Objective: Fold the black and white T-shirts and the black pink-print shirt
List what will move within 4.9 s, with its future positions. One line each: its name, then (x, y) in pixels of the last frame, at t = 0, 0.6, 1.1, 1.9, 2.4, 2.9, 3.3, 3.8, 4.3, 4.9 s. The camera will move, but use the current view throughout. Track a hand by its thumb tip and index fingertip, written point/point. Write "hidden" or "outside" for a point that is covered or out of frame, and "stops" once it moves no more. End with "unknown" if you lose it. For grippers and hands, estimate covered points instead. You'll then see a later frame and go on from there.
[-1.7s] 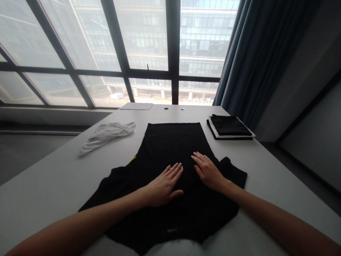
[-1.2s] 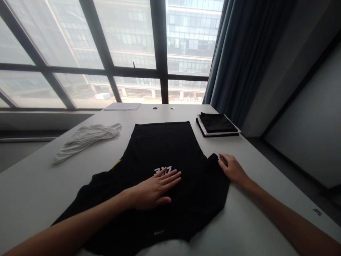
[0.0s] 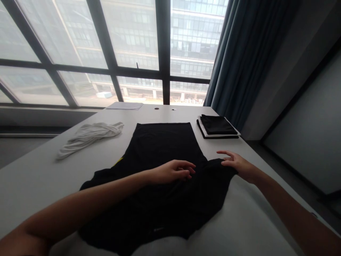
left hand: (193, 173)/(198, 168) (196, 168)/(189, 154) (198, 182)/(200, 163) (203, 229)/(221, 206) (214, 233)/(226, 210) (210, 251)/(228, 241) (208, 198)/(213, 183) (206, 189)/(208, 177) (201, 180)/(202, 167) (196, 174)/(200, 161)
right hand: (221, 163)/(216, 153) (201, 155)/(198, 149) (205, 156)/(203, 152) (204, 158)/(202, 157) (205, 158)/(203, 158) (206, 156)/(203, 157) (207, 160)/(198, 160) (204, 161)/(198, 153) (206, 157)/(202, 149) (205, 157)/(201, 149)

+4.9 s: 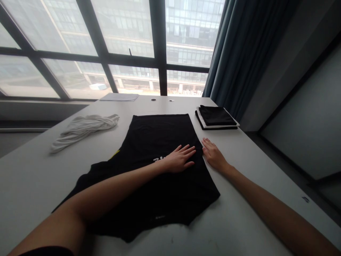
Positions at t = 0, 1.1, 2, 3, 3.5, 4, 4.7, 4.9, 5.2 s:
left hand: (194, 164)/(198, 152) (204, 218)/(224, 198) stops
right hand: (202, 149)/(199, 141) (198, 154)/(194, 146) (194, 158)/(190, 146) (195, 158)/(190, 149) (195, 157)/(191, 145) (193, 165)/(186, 152) (193, 165)/(186, 153) (193, 162)/(187, 151) (196, 153)/(194, 144)

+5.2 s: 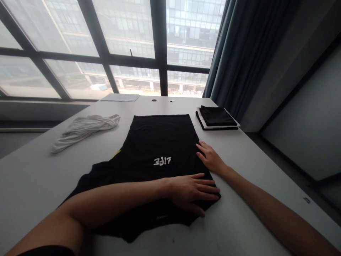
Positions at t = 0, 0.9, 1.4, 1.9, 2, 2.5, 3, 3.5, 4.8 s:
right hand: (197, 153)/(195, 144) (196, 156)/(191, 149) (196, 157)/(191, 150) (195, 157)/(191, 151) (195, 158)/(190, 151) (187, 154)/(182, 147) (140, 169)/(135, 165) (126, 187)/(118, 187) (136, 172)/(132, 175)

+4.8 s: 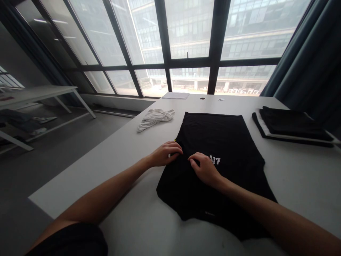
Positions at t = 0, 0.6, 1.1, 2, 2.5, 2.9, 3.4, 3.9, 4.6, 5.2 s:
left hand: (179, 154)/(184, 155) (182, 179)/(191, 162) (175, 160)/(182, 155) (181, 194)/(197, 185) (178, 153)/(183, 149) (190, 159)/(192, 146) (187, 161)/(191, 148) (190, 167)/(196, 153) (191, 164)/(200, 156) (187, 159)/(187, 146)
right hand: (191, 159)/(187, 161) (193, 159)/(190, 159) (188, 165)/(182, 160) (201, 157)/(190, 151) (245, 139)/(235, 133) (242, 164)/(239, 152) (244, 164)/(242, 151) (242, 164)/(240, 151) (242, 164)/(239, 152) (242, 165)/(243, 154)

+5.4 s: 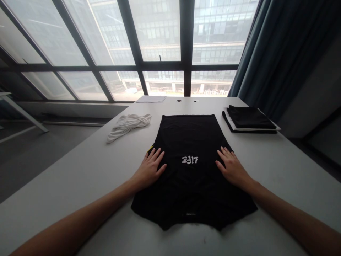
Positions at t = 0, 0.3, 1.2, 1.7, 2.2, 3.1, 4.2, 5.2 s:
black T-shirt with yellow and white print: (190, 161) (190, 161) (190, 161) (190, 161) (190, 161) (190, 161) (191, 146) (189, 137)
left hand: (166, 165)/(165, 152) (171, 175)/(176, 158) (172, 206)/(189, 185) (173, 206)/(189, 185) (167, 211)/(184, 189) (148, 202)/(150, 204) (157, 148)/(156, 145) (161, 130)/(160, 127)
right hand: (217, 161)/(216, 151) (217, 160)/(216, 149) (213, 169)/(204, 160) (211, 171)/(204, 159) (215, 176)/(206, 165) (240, 206)/(235, 208) (225, 147)/(224, 148) (218, 128)/(217, 127)

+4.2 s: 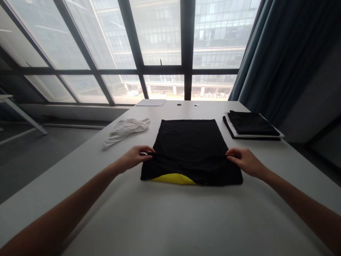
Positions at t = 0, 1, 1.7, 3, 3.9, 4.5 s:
black T-shirt with yellow and white print: (190, 154) (189, 144) stops
left hand: (154, 157)/(154, 153) (160, 136)/(159, 133) (190, 152)/(193, 144) (189, 155)/(191, 145) (195, 179)/(207, 167) (184, 156)/(190, 147)
right hand: (227, 157)/(226, 157) (219, 135)/(218, 133) (193, 145)/(192, 137) (193, 151)/(193, 142) (199, 157)/(197, 148) (210, 151)/(209, 143)

